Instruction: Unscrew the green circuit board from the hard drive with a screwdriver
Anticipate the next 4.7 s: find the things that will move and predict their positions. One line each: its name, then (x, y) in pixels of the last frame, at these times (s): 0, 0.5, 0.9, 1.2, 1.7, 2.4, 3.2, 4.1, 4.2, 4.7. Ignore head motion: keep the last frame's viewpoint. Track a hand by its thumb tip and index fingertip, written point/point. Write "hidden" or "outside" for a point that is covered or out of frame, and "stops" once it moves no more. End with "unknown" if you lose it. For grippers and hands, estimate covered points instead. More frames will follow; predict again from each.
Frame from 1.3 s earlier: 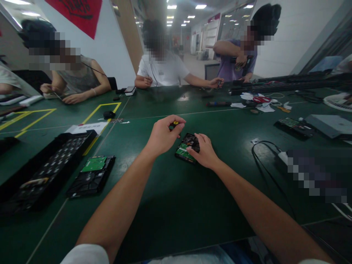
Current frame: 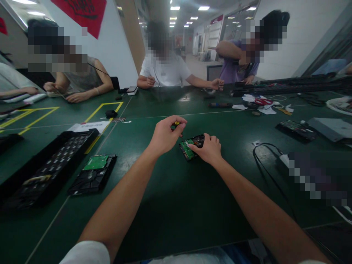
black hard drive with green circuit board: (194, 147) (193, 148) (192, 151) (194, 148) (194, 149) (188, 150) (180, 153) stops
yellow and black screwdriver: (176, 126) (175, 123) (189, 134) (216, 130) (209, 134) (203, 137) hidden (210, 141) (210, 140) (211, 135)
left hand: (185, 125)/(187, 123) (186, 120)/(187, 117) (198, 132)/(199, 126) (194, 158)/(181, 133) (193, 161)/(183, 137) (172, 152)/(171, 139) (187, 163)/(177, 145) (183, 166)/(183, 149) (182, 166)/(183, 149) (185, 167)/(177, 145)
right hand: (191, 144)/(205, 134) (194, 138)/(206, 128) (194, 140)/(191, 130) (214, 132)/(214, 134) (208, 138)/(209, 140) (203, 141)/(202, 142) unknown

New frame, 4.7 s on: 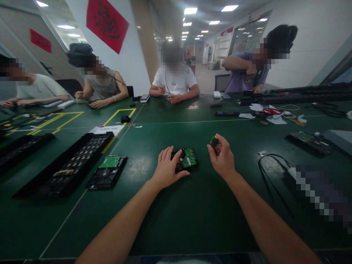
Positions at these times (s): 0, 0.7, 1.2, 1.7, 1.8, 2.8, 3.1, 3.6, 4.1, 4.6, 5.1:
yellow and black screwdriver: (214, 144) (211, 144) (208, 147) (205, 149) (204, 149) (203, 144) (204, 143) (205, 143) stops
left hand: (188, 173)/(182, 151) (187, 172)/(186, 156) (188, 170)/(185, 151) (189, 170)/(192, 161) stops
right hand: (209, 148)/(215, 135) (208, 150)/(212, 134) (205, 153)/(214, 138) (201, 155)/(208, 139) (202, 155)/(208, 139) (202, 150)/(206, 135) (202, 149)/(207, 133) (202, 149)/(208, 134) (199, 150)/(207, 136) (202, 149)/(207, 135) (203, 149)/(209, 135)

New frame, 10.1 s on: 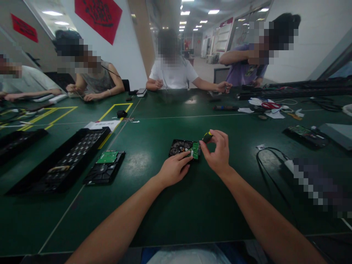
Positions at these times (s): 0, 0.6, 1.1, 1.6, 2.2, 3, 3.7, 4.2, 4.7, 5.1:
right hand: (204, 142)/(211, 129) (204, 143)/(210, 130) (204, 144)/(210, 129) (204, 143)/(212, 130) (204, 143)/(210, 131) (203, 142)/(211, 129) (205, 143)/(209, 130) (209, 136)/(209, 129) (205, 131)/(204, 125) (205, 129)/(206, 123)

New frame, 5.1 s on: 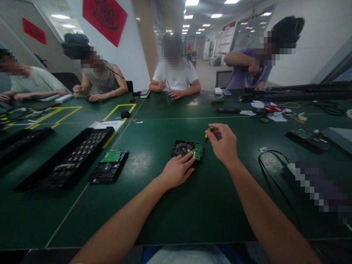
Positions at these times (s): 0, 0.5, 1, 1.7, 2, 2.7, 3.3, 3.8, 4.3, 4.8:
black hard drive with green circuit board: (188, 151) (187, 151) (187, 151) (188, 151) (188, 151) (188, 149) (188, 149) (188, 149) (191, 155) (195, 161)
left hand: (193, 170)/(197, 158) (192, 167)/(196, 158) (191, 167)/(196, 158) (191, 167)/(197, 158) (192, 167)/(196, 158) (196, 167)/(197, 153) (194, 167)/(198, 157) (182, 150)/(173, 135) (179, 151)/(178, 147) (183, 154)/(187, 148)
right hand: (208, 131)/(208, 126) (210, 137)/(212, 126) (210, 139)/(215, 127) (209, 140)/(216, 128) (207, 140)/(213, 129) stops

